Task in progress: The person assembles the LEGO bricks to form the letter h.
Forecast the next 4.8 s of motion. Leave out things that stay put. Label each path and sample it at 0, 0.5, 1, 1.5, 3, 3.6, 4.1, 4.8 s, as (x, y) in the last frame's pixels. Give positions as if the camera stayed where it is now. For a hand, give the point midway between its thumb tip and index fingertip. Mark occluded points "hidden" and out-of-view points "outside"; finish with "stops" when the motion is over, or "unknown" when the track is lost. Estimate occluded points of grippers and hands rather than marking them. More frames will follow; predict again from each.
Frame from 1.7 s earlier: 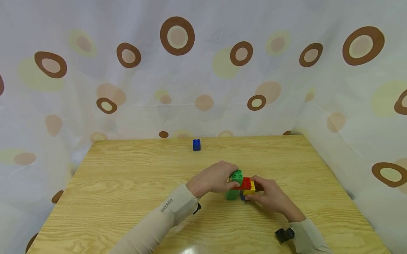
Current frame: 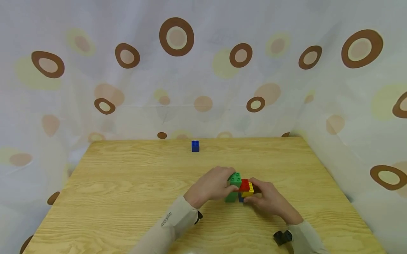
small blue LEGO brick: (195, 146) (195, 146) (195, 146) (195, 146) (203, 140) (226, 142) (236, 165) (237, 173)
left hand: (240, 183) (240, 183) (227, 157) (208, 139) (209, 138) (232, 139) (244, 161) (246, 171)

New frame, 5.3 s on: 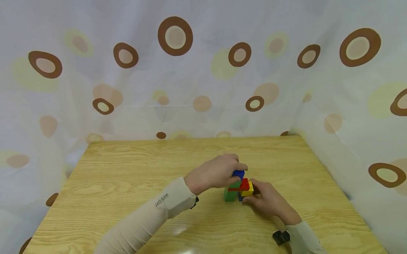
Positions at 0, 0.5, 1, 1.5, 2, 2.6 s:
small green LEGO brick: (235, 184) (235, 184) (235, 184) (235, 184) (235, 185) (226, 180)
small blue LEGO brick: (238, 174) (238, 175) (237, 173) (237, 173) (237, 172) (228, 166)
left hand: (247, 175) (248, 176) (244, 168) (238, 180) (236, 186) (229, 183)

